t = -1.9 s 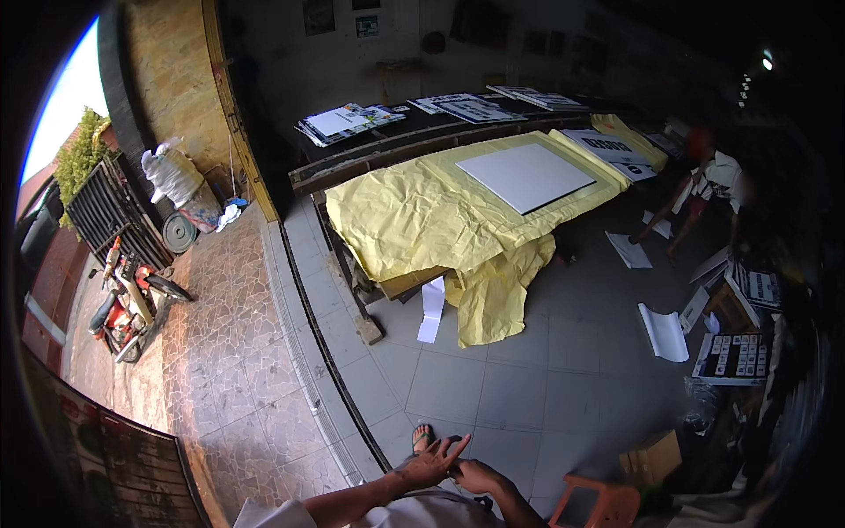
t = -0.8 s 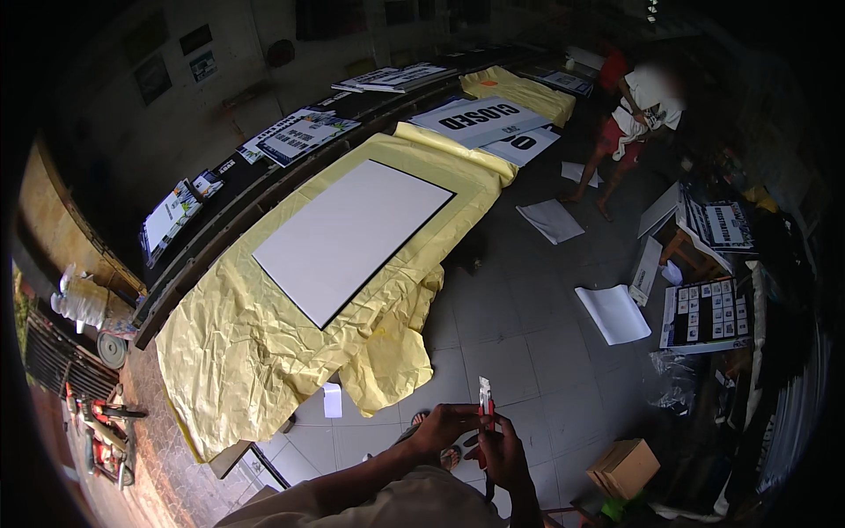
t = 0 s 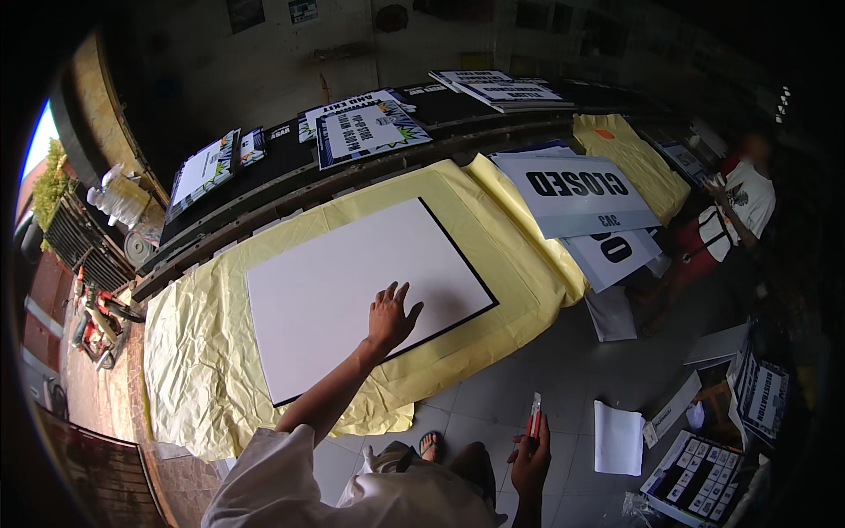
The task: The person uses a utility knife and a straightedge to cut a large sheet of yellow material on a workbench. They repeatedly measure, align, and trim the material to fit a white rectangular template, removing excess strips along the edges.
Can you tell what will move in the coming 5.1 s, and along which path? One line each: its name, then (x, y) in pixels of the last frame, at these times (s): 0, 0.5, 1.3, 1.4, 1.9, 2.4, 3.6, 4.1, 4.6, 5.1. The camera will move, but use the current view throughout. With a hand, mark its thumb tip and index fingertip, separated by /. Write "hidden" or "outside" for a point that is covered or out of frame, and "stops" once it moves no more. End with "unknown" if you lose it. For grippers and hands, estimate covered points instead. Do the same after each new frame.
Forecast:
red utility knife: (535, 421) (519, 305) (462, 232) (447, 220) (434, 207) (433, 214) stops
left hand: (422, 306)/(406, 283) (430, 253)/(408, 225) (429, 232)/(417, 215) (428, 229)/(416, 212) (427, 221)/(420, 209) (416, 216)/(415, 204) stops
right hand: (526, 440)/(543, 415) (522, 323)/(524, 299) (463, 244)/(465, 224) (449, 231)/(450, 211) (432, 217)/(434, 198) (434, 225)/(434, 208) stops

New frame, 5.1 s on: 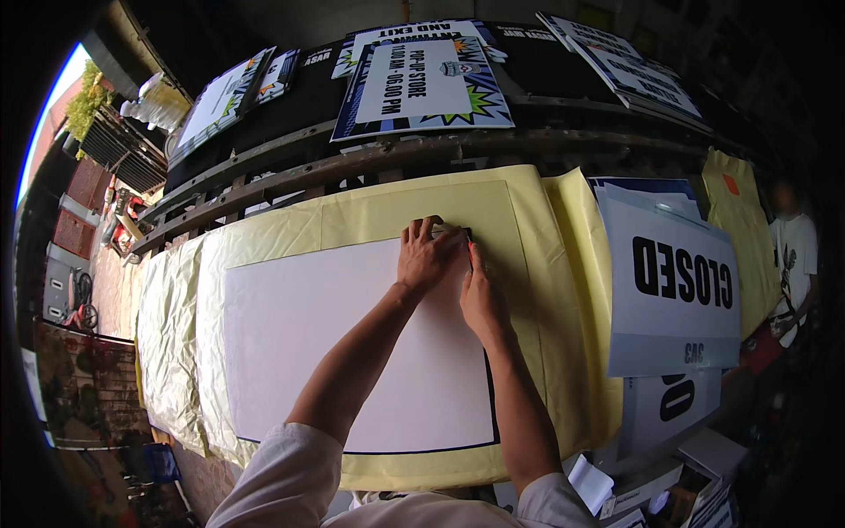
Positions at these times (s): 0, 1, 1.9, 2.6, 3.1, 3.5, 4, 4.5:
red utility knife: (469, 255) (482, 321) (492, 401) (498, 460) (497, 473) (533, 462) (545, 284) (481, 227)
left hand: (458, 249)/(458, 229) (442, 248)/(453, 228) (437, 246)/(450, 223) (450, 243)/(452, 221) (439, 240)/(448, 220) (443, 242)/(446, 223) (449, 243)/(453, 219) (449, 250)/(453, 239)
right hand: (468, 274)/(476, 246) (481, 343)/(489, 312) (489, 424)/(499, 392) (491, 483)/(503, 455) (491, 496)/(504, 469) (521, 482)/(553, 452) (570, 273)/(552, 273) (489, 212)/(485, 219)

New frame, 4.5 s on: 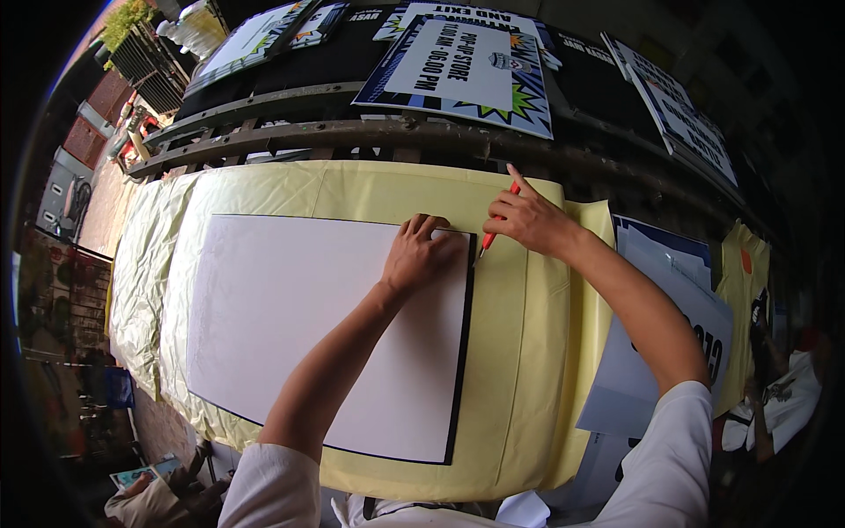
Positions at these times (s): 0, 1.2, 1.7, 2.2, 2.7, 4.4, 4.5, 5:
red utility knife: (491, 235) (481, 229) (480, 217) (480, 205) (486, 180) (486, 296) (485, 303) (509, 372)
left hand: (451, 250)/(458, 239) (460, 254)/(461, 238) (459, 253)/(463, 239) (458, 256)/(462, 239) (459, 257)/(462, 239) (452, 248)/(454, 225) stops
right hand: (504, 222)/(498, 227) (489, 218)/(479, 224) (487, 207)/(480, 212) (485, 193)/(475, 200) (493, 171)/(489, 173) (487, 307)/(486, 267) (486, 317)/(485, 275) (503, 367)/(510, 365)

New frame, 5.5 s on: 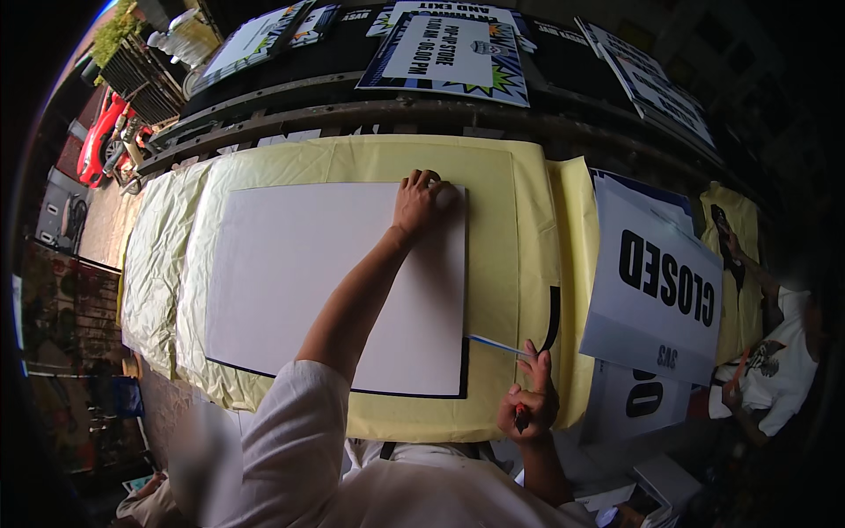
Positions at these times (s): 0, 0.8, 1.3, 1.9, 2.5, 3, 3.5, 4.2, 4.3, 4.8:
red utility knife: (522, 414) outside outside outside (438, 419) (334, 408) (273, 402) (226, 225) (237, 189) (285, 113)
thin black and blue offcut strip: (515, 351) (574, 510) (556, 521) (374, 486) (339, 447) (257, 448) (184, 416) (128, 239) (139, 204) (203, 135)
left hand: (448, 201)/(447, 182) (445, 176)/(441, 178) (507, 458)/(542, 424) (355, 458)/(363, 439) (327, 448)/(310, 435) (263, 479)/(273, 467) (182, 431)/(189, 423) (114, 244)/(122, 242) (118, 215)/(128, 213) (175, 145)/(175, 153)
right hand: (510, 386)/(513, 394) (550, 508)/(552, 517) outside outside/(478, 513) (399, 392)/(436, 381) (302, 384)/(334, 372) (250, 372)/(270, 376) (206, 200)/(226, 197) (217, 168)/(237, 165) (267, 114)/(283, 110)

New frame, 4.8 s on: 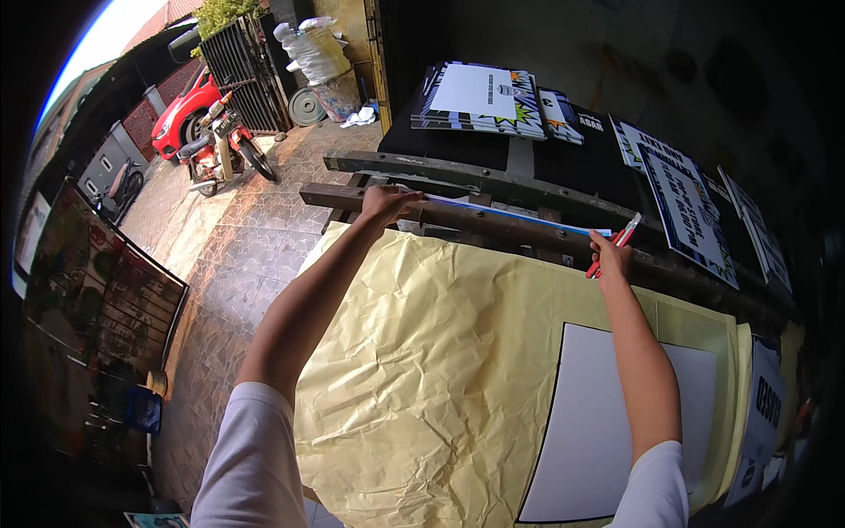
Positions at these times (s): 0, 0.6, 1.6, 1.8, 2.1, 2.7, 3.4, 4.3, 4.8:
red utility knife: (617, 244) (594, 225) outside outside outside outside (684, 472) (641, 482) (644, 482)
left hand: (422, 195)/(410, 204) (419, 204)/(402, 201) (509, 499)/(515, 490) (589, 520)/(600, 505) (593, 501)/(618, 472) (578, 474)/(599, 435) (523, 474)/(480, 455) (510, 475)/(472, 483) (509, 474)/(478, 488)
right hand: (590, 232)/(605, 236) (568, 232)/(584, 230) (664, 526)/(661, 523) outside outside outside/(680, 524) (684, 473)/(684, 477) (640, 485)/(645, 481) (642, 487)/(646, 482)

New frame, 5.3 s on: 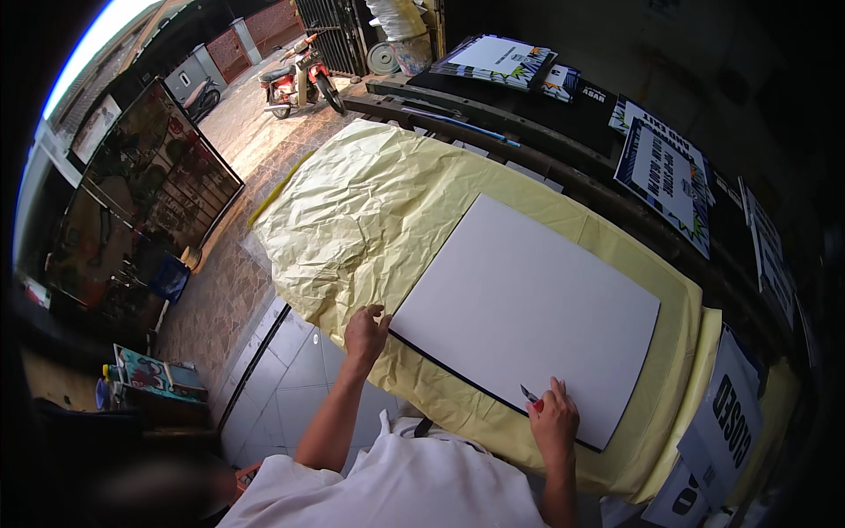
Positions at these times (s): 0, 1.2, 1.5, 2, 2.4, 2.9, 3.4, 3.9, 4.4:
red utility knife: (535, 401) (525, 456) (515, 458) (518, 460) (546, 461) (571, 445) (599, 461) (600, 458) (595, 446)
white rectangular board with dark edges: (531, 317) (541, 326) (532, 327) (500, 278) (501, 299) (494, 306) (509, 314) (516, 317) (523, 321)
left hand: (390, 317)/(380, 308) (494, 343)/(549, 332) (489, 350)/(541, 330) (486, 315)/(509, 269) (496, 344)/(506, 291) (531, 330)/(500, 286) (545, 333)/(529, 283) unknown
right hand: (529, 404)/(544, 400) (517, 447)/(516, 462) (505, 449)/(505, 467) (507, 450)/(511, 467) (533, 454)/(539, 468) (553, 446)/(556, 456) (594, 457)/(598, 445) (597, 456)/(600, 445) (596, 442)/(597, 432)

